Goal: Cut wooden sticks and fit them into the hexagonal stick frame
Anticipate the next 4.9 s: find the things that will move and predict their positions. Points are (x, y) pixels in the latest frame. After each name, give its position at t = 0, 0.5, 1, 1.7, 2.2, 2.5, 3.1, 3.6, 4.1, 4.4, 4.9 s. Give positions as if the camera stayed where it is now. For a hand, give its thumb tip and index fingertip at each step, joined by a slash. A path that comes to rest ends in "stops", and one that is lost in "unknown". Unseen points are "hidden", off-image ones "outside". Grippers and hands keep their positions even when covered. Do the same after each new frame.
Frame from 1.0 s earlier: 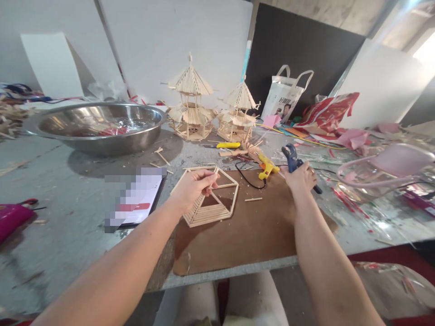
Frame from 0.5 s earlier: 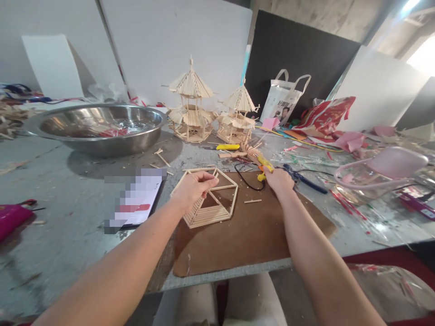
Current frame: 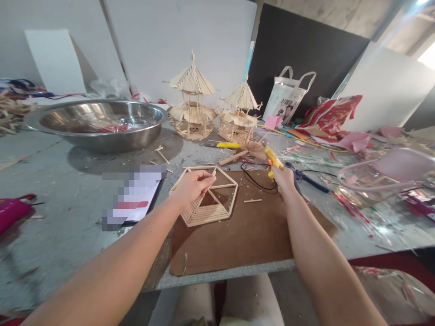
yellow hot glue gun: (273, 160) (268, 156) (256, 167) (248, 172) (247, 172) (248, 173) (249, 171) (240, 177) stops
short wooden stick: (213, 172) (214, 173) (211, 175) (212, 174) (212, 173) (213, 173) (212, 172) (201, 169) stops
left hand: (217, 179)/(214, 184) (217, 180)/(213, 182) (215, 181)/(212, 186) (214, 177)/(216, 181) (214, 178)/(215, 180) (214, 177)/(215, 182) (213, 177)/(215, 180) (204, 166)/(204, 168) stops
right hand: (272, 168)/(270, 171) (263, 168)/(265, 162) (255, 172)/(251, 171) (247, 176)/(244, 180) (246, 176)/(245, 182) (246, 176)/(246, 182) (246, 174)/(246, 179) (238, 185)/(240, 188) (236, 187)/(237, 189) (236, 187)/(235, 186) (236, 188)/(234, 184)

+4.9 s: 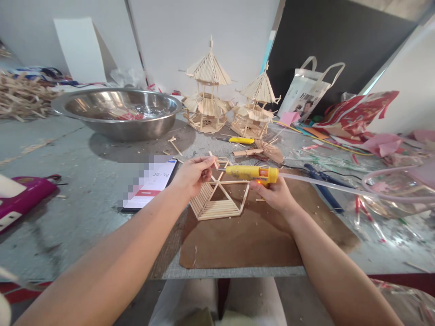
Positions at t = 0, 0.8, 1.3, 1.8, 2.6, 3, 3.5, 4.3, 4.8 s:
yellow hot glue gun: (256, 174) (248, 184) (247, 186) (247, 185) (263, 177) stops
short wooden stick: (215, 162) (221, 166) (223, 167) (223, 167) (224, 190) (224, 197) (224, 198) (221, 200) (221, 200)
left hand: (217, 159)/(216, 162) (225, 169)/(225, 171) (227, 171)/(226, 174) (227, 172)/(226, 174) (224, 194)/(225, 194) (223, 200)/(226, 200) stops
right hand: (249, 184)/(246, 180) (247, 188)/(254, 199) (245, 189)/(251, 199) (245, 189)/(251, 199) (265, 177)/(264, 188) stops

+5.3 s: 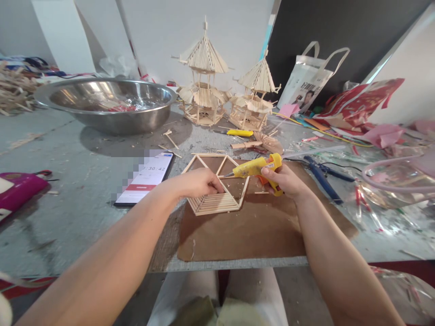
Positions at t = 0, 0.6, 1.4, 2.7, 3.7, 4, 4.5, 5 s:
yellow hot glue gun: (260, 168) (260, 168) (265, 165) hidden (287, 156) stops
short wooden stick: (262, 193) (262, 193) (262, 193) (262, 193) (252, 170) (243, 169) (240, 173) (230, 184)
left hand: (214, 193)/(224, 196) (214, 193)/(223, 196) (216, 192)/(225, 193) (214, 165)/(219, 164) (230, 172)/(232, 171) (239, 177)/(238, 179) (236, 177)/(233, 184) (224, 189)/(224, 189)

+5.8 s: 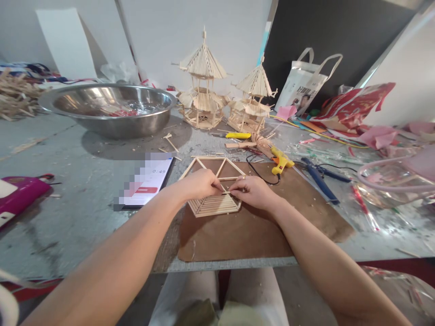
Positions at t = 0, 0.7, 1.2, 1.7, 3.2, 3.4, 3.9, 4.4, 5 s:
short wooden stick: (226, 192) (224, 191) (221, 166) (218, 165) hidden hidden hidden hidden hidden
thin wooden stick: hidden hidden hidden hidden (229, 177) (225, 182) (223, 190) (221, 193) (221, 194)
left hand: (219, 193)/(224, 194) (220, 192)/(222, 194) (219, 170)/(218, 173) (217, 167)/(217, 170) (228, 171)/(229, 172) (227, 180)/(224, 183) (221, 192)/(221, 193) (218, 193)/(223, 196) (217, 194)/(223, 196)
right hand: (232, 192)/(228, 194) (237, 184)/(233, 185) (262, 161)/(257, 161) (260, 157)/(258, 159) (237, 178)/(239, 175) (228, 186)/(228, 184) (236, 180)/(233, 178) (233, 184)/(230, 183) (234, 183)/(231, 184)

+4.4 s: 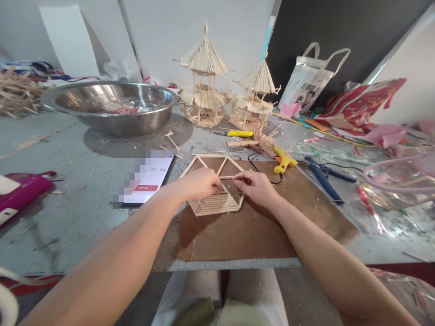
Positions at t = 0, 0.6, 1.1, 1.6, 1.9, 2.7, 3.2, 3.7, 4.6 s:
blue cutting shears: (322, 176) (322, 176) (322, 176) (321, 168) (328, 156) (260, 141) (279, 152) (277, 155) (284, 153)
thin wooden stick: (222, 192) (222, 192) (221, 189) (223, 174) (222, 162) hidden hidden (223, 189) (223, 191)
left hand: (219, 192)/(224, 195) (218, 192)/(224, 195) (221, 190)/(225, 193) (225, 175)/(225, 176) (225, 164)/(223, 170) (222, 158)/(224, 166) (233, 173)/(228, 180) (225, 190)/(223, 193) (226, 186)/(225, 189)
right hand: (234, 182)/(231, 182) (236, 182)/(232, 182) (284, 153)/(279, 153) (311, 169)/(314, 171) (324, 164)/(328, 159) (270, 162)/(263, 156) (269, 172)/(257, 157) (267, 172)/(260, 159) (266, 169)/(263, 158)

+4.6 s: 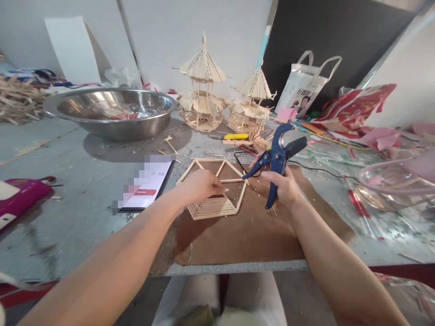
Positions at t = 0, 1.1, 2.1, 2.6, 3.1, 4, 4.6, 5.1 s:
blue cutting shears: (277, 158) (242, 174) (241, 174) (242, 174) (251, 165) (241, 187) (246, 170) (242, 173)
thin wooden stick: (221, 195) (218, 172) (216, 174) (220, 174) (228, 173) (223, 181) (225, 170) (222, 171)
left hand: (224, 190)/(223, 193) (228, 175)/(223, 182) (227, 175)/(226, 181) (229, 177)/(230, 181) (231, 177)/(229, 179) (230, 187)/(230, 187) (228, 173)/(230, 177) (227, 174)/(226, 184)
right hand: (263, 173)/(259, 162) (248, 187)/(244, 169) (248, 187)/(246, 172) (247, 187)/(248, 176) (253, 180)/(252, 168) (246, 195)/(237, 180) (251, 185)/(246, 166) (249, 187)/(244, 171)

